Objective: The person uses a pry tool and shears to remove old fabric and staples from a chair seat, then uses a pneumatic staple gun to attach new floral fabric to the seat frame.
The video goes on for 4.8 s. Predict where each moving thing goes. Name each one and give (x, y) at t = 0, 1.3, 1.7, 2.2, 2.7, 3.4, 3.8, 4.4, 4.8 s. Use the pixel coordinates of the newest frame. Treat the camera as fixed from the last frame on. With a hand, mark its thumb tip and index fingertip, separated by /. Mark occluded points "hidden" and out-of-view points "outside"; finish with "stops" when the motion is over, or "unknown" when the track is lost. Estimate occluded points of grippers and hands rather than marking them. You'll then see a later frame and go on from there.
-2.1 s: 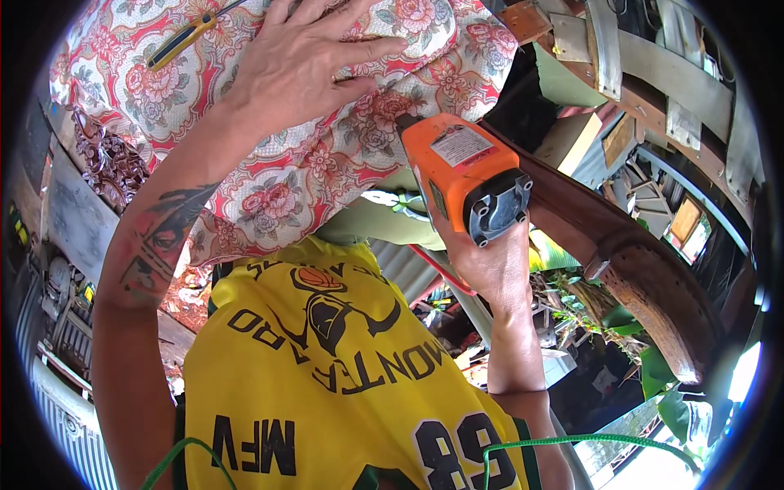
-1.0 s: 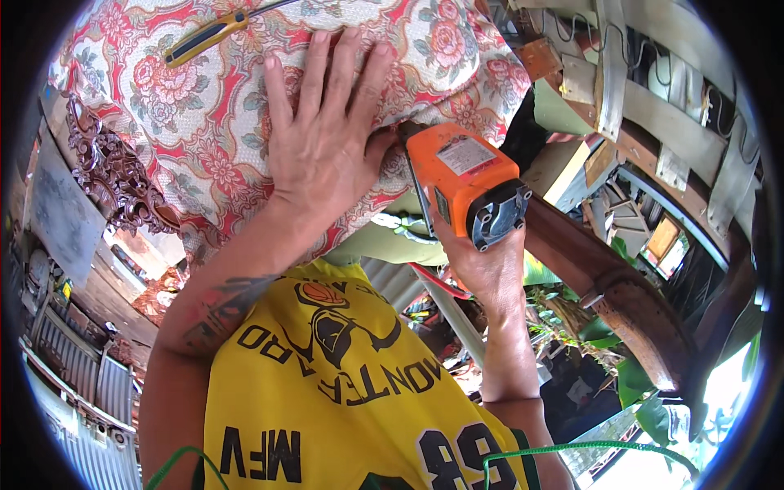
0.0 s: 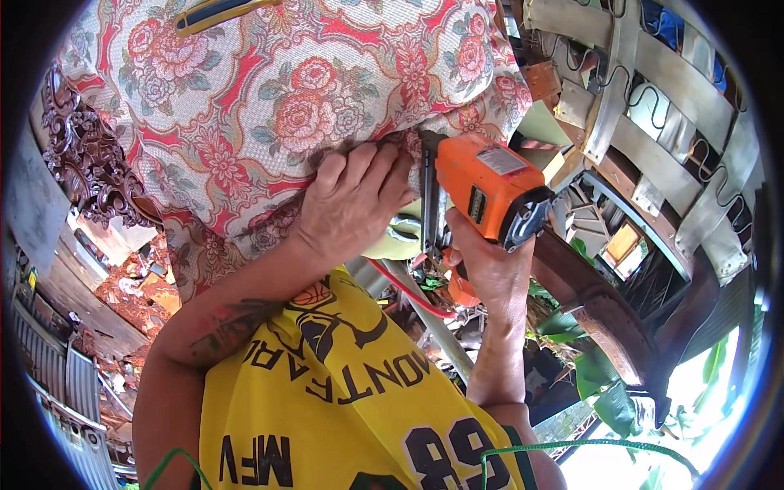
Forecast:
orange pneumatic staple gun: (480, 187) (468, 176) (470, 176) (470, 188) (473, 178) (470, 184) (461, 171) (417, 199) (386, 209)
left hand: (400, 188)/(404, 153) (389, 201)/(402, 179) (388, 200)/(404, 178) (381, 203)/(400, 181) (382, 202)/(402, 183) (381, 200)/(404, 183) (384, 203)/(398, 179) (365, 220)/(372, 201) (313, 241)/(316, 226)
right hand: (451, 216)/(464, 189) (441, 206)/(449, 180) (440, 205)/(446, 177) (437, 214)/(450, 186) (440, 209)/(455, 181) (438, 213)/(448, 187) (438, 205)/(442, 181) (400, 250)/(431, 184) (385, 262)/(421, 195)

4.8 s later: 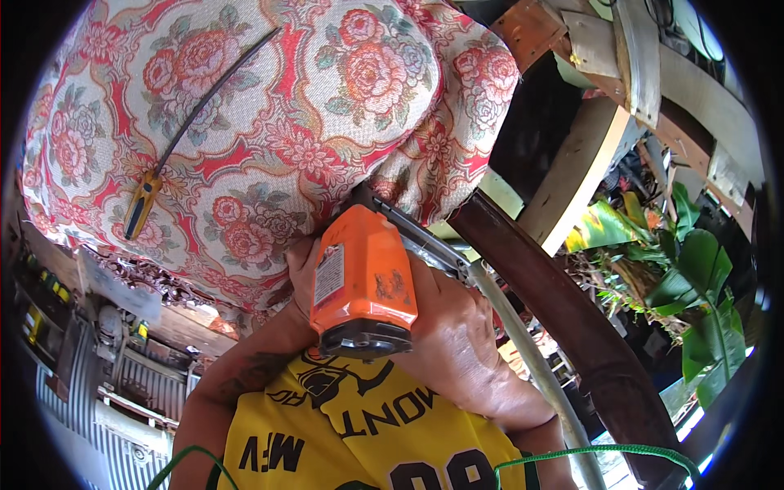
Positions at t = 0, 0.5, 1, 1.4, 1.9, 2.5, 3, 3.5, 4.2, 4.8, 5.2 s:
orange pneumatic staple gun: (365, 276) (425, 275) (458, 263) (456, 249) (455, 231) (448, 218) (455, 208) (446, 218) (454, 206) stops
left hand: (357, 279)/(360, 261) (371, 260)/(371, 235) (352, 173)/(355, 119) (347, 173)/(358, 115) (352, 184)/(360, 126) (356, 183)/(358, 120) (358, 178)/(358, 119) (362, 177)/(361, 118) (350, 176)/(348, 115) (349, 175)/(349, 116) (345, 169)/(338, 109)
right hand: (377, 325)/(401, 249) (404, 331)/(420, 276) (441, 306)/(442, 281) (430, 294)/(442, 267) (430, 272)/(434, 247) (425, 262)/(434, 227) (432, 253)/(436, 217) (424, 255)/(423, 223) (433, 253)/(433, 225) stops

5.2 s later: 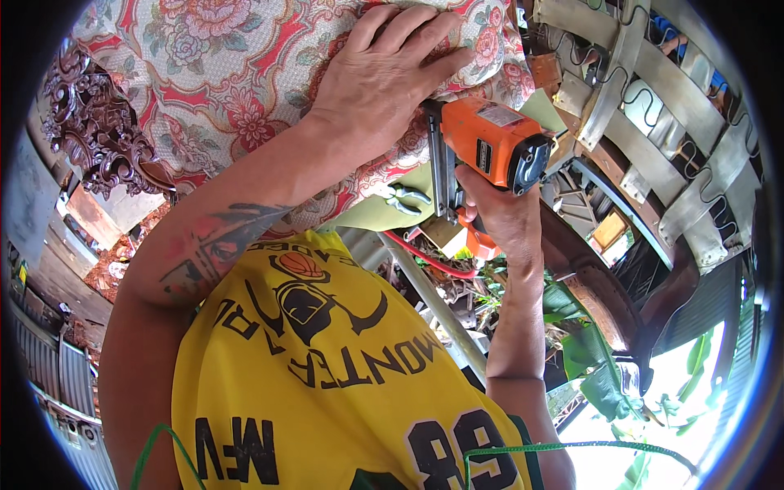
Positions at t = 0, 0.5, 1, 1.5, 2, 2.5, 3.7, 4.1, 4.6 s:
orange pneumatic staple gun: (490, 147) (484, 147) (485, 146) (491, 184) (478, 184) (474, 171) (470, 149) (477, 165) (487, 171)
left hand: (433, 86)/(466, 49) (416, 100)/(470, 57) (416, 98)/(467, 57) (411, 112)/(474, 48) (387, 116)/(455, 54) (394, 111)/(457, 52) (402, 121)/(455, 44) (400, 117)/(444, 47) (394, 161)/(417, 128)
right hand: (459, 176)/(464, 156) (457, 169)/(459, 145) (455, 172)/(458, 148) (456, 207)/(468, 179) (447, 207)/(460, 180) (440, 196)/(455, 163) (439, 177)/(449, 149) (444, 191)/(457, 161) (452, 194)/(464, 166)

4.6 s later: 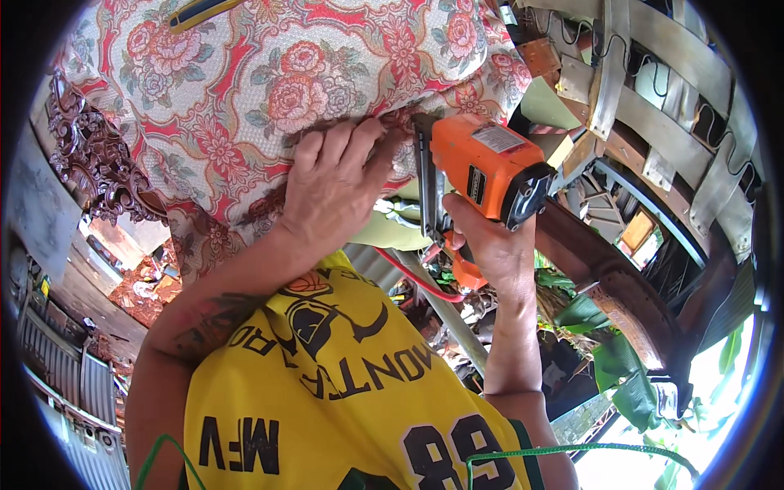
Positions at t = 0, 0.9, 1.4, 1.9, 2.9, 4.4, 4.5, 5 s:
orange pneumatic staple gun: (483, 171) (474, 155) (460, 149) (449, 162) (441, 205) (478, 196) stops
left hand: (384, 172)/(401, 133) (379, 183)/(391, 145) (375, 177)/(391, 141) (352, 164)/(362, 147) (391, 109)/(391, 77) (383, 152)/(393, 115) (384, 154)/(391, 115) (378, 146)/(390, 112)
right hand: (446, 202)/(456, 169) (440, 192)/(447, 161) (432, 187)/(433, 159) (422, 195)/(430, 173) (405, 251)/(431, 183) (445, 225)/(451, 204) (446, 228)/(452, 207) (450, 238)/(454, 212)

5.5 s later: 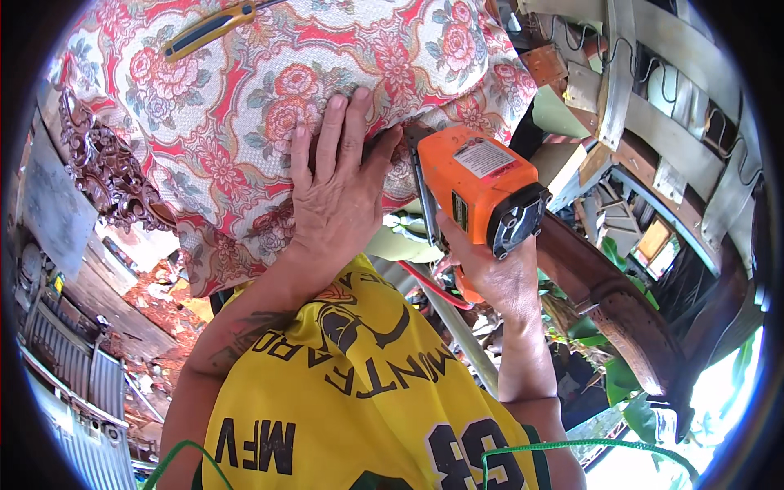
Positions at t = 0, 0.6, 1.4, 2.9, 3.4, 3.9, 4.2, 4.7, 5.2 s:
orange pneumatic staple gun: (478, 187) (477, 169) (476, 152) (424, 295) (415, 306) (411, 308) (410, 304) (405, 314) (398, 317)
left hand: (375, 167)/(390, 132) (375, 179)/(389, 139) (384, 173)/(387, 139) (399, 102)/(406, 48) (371, 117)/(394, 57) (347, 135)/(370, 77) (310, 170)/(346, 133) (337, 132)/(376, 91) (348, 121)/(392, 92)
right hand: (440, 225)/(450, 189) (442, 206)/(448, 170) (436, 191)/(435, 164) (410, 334)/(423, 300) (398, 334)/(411, 309) (391, 330)/(404, 314) (389, 327)/(408, 288) (382, 335)/(396, 318) (369, 336)/(387, 311)

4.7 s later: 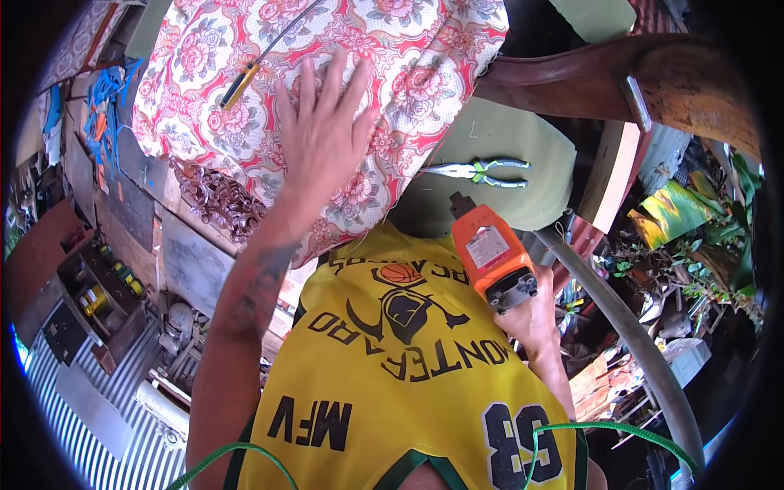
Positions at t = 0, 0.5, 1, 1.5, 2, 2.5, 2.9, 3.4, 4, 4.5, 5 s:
orange pneumatic staple gun: (491, 254) (486, 259) (445, 245) (421, 67) (216, 15) (229, 16) stops
red air hose: hidden hidden hidden (371, 245) (188, 215) (190, 194) (215, 203) (211, 208) (156, 173) (126, 55) (177, 118)
left hand: (368, 111)/(371, 67) (363, 96)/(376, 60) (358, 206)/(365, 194) (352, 299)/(408, 226) (166, 93)/(182, 87) (200, 85)/(201, 74) (217, 87)/(214, 71) (191, 93)/(193, 82) (190, 228)/(196, 190) (118, 76)/(131, 62) (165, 29)/(176, 24)
right hand: (478, 288)/(490, 266) (466, 293)/(480, 261) (422, 297)/(440, 247) unknown

